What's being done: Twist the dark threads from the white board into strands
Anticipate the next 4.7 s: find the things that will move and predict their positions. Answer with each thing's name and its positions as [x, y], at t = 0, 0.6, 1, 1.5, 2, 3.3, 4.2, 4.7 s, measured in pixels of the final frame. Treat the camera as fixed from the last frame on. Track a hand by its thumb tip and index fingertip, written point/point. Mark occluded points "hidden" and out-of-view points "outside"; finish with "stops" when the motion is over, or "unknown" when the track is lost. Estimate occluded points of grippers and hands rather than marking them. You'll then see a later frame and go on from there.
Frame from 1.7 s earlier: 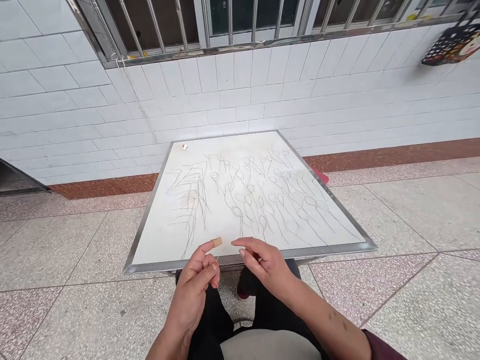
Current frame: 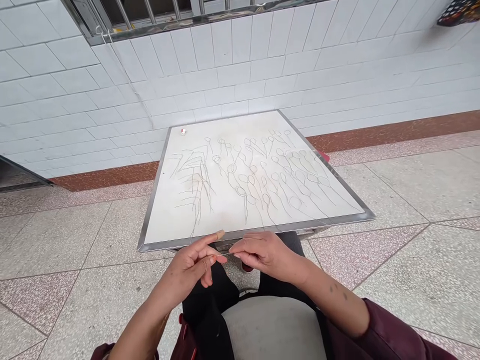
thin twisted thread strand: [223, 255] [230, 271] [222, 271] [223, 253] [230, 253] [229, 256] [236, 238] [232, 255]
left hand: [219, 254]/[224, 234] [223, 273]/[234, 244] [210, 272]/[221, 247] [170, 252]/[171, 227] [226, 255]/[229, 228] [219, 257]/[221, 232] [230, 246]/[235, 225] [226, 240]/[224, 219]
right hand: [236, 254]/[231, 256] [240, 265]/[237, 272] [239, 260]/[236, 267] [246, 245]/[242, 251] [237, 251]/[235, 256] [241, 258]/[230, 257] [240, 240]/[239, 246] [244, 247]/[243, 252]

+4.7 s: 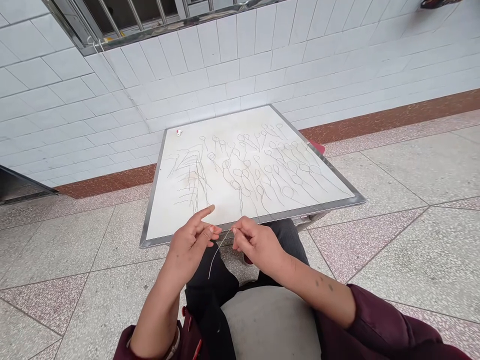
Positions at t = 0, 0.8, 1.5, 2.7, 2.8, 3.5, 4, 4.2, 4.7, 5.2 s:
left hand: [215, 225]/[215, 209] [224, 239]/[222, 217] [224, 228]/[215, 210] [223, 229]/[214, 212] [222, 230]/[214, 213] [221, 229]/[213, 215] [222, 227]/[212, 212] [218, 228]/[209, 212] [215, 229]/[206, 215] [211, 223]/[205, 210]
right hand: [236, 234]/[235, 238] [233, 238]/[233, 242] [230, 236]/[227, 230] [231, 235]/[227, 236] [231, 235]/[226, 236] [229, 241]/[222, 244] [232, 238]/[225, 240] [226, 244]/[220, 237] [227, 249]/[216, 246] [228, 247]/[221, 247]

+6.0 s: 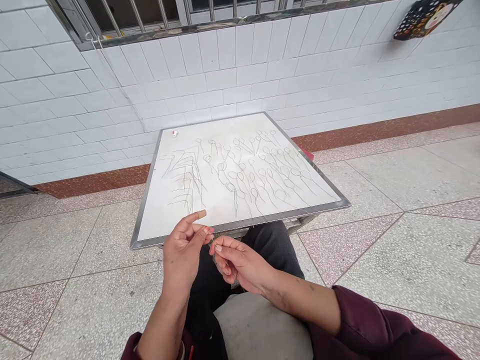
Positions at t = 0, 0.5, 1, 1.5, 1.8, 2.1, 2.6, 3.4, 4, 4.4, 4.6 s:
thin twisted thread strand: [212, 241] [204, 244] [203, 247] [206, 242] [207, 244] [208, 241] [214, 241] [217, 241] [212, 248] [205, 250] [204, 248]
left hand: [210, 225]/[205, 214] [190, 223]/[184, 212] [188, 223]/[182, 211] [193, 221]/[187, 211] [196, 221]/[191, 213] [204, 223]/[199, 214] [210, 227]/[207, 218] [215, 233]/[211, 221] [204, 231]/[195, 217] [174, 227]/[160, 215] [187, 225]/[175, 211]
right hand: [215, 247]/[214, 255] [216, 257]/[212, 268] [226, 259]/[214, 260] [219, 252]/[212, 259] [218, 256]/[217, 265] [216, 248]/[212, 247] [213, 246]/[206, 251] [214, 244]/[212, 252] [215, 251]/[210, 263] [226, 284]/[227, 296] [247, 242]/[241, 249]

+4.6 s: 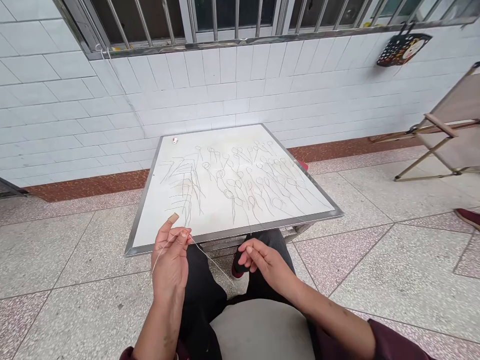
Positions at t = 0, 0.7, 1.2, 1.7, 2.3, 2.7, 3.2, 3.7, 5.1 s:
thin twisted thread strand: [204, 253] [233, 239] [237, 242] [243, 250] [252, 234] [256, 226] [262, 236] [218, 255] hidden
left hand: [188, 229]/[176, 215] [218, 234]/[208, 214] [205, 231]/[201, 215] [188, 224]/[192, 218] [179, 224]/[170, 210] [225, 213]/[218, 201] [231, 224]/[223, 206] [177, 231]/[171, 218] [141, 212]/[158, 201]
right hand: [245, 247]/[239, 255] [226, 219]/[225, 223] [224, 225]/[217, 224] [225, 228]/[216, 234] [242, 212]/[234, 215] [248, 210]/[239, 212] [250, 219]/[243, 220] [216, 249]/[210, 248] [214, 229]/[210, 237]

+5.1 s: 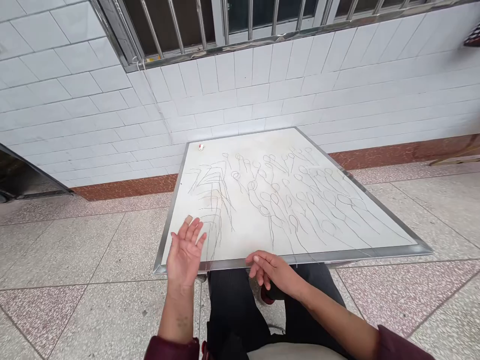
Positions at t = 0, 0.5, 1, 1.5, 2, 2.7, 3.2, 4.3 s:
dark looped thread: [269, 218] [269, 218] [269, 218] [271, 217] [262, 219] [249, 212] [272, 217] [266, 240]
left hand: [173, 231]/[189, 216] [250, 261]/[243, 248] [274, 237]/[261, 219] [272, 235]/[257, 218] [263, 236]/[252, 217] [255, 235]/[243, 218] [256, 235]/[244, 218] [263, 248]/[253, 233]
right hand: [253, 256]/[245, 263] [279, 291]/[288, 303] [279, 301]/[283, 309] [280, 236]/[278, 238] [275, 233]/[276, 232] [258, 219]/[260, 217] [280, 219]/[280, 219] [288, 251]/[282, 250]

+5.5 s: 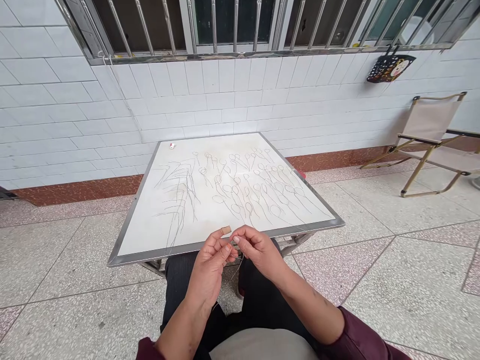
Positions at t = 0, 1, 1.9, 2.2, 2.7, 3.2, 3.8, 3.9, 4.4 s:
dark looped thread: [234, 243] [241, 253] [242, 256] [258, 250] [246, 253] [238, 244] stops
left hand: [231, 243]/[230, 229] [232, 257]/[229, 232] [221, 268]/[225, 242] [192, 254]/[193, 230] [229, 249]/[231, 226] [222, 243]/[219, 221] [235, 244]/[230, 216] [234, 245]/[228, 214] [232, 253]/[242, 227]
right hand: [234, 238]/[233, 244] [235, 244]/[235, 250] [234, 249]/[235, 257] [250, 229]/[249, 236] [240, 241]/[238, 248] [239, 244]/[235, 237] [238, 244]/[233, 241] [238, 244]/[232, 242] [243, 246]/[237, 252]

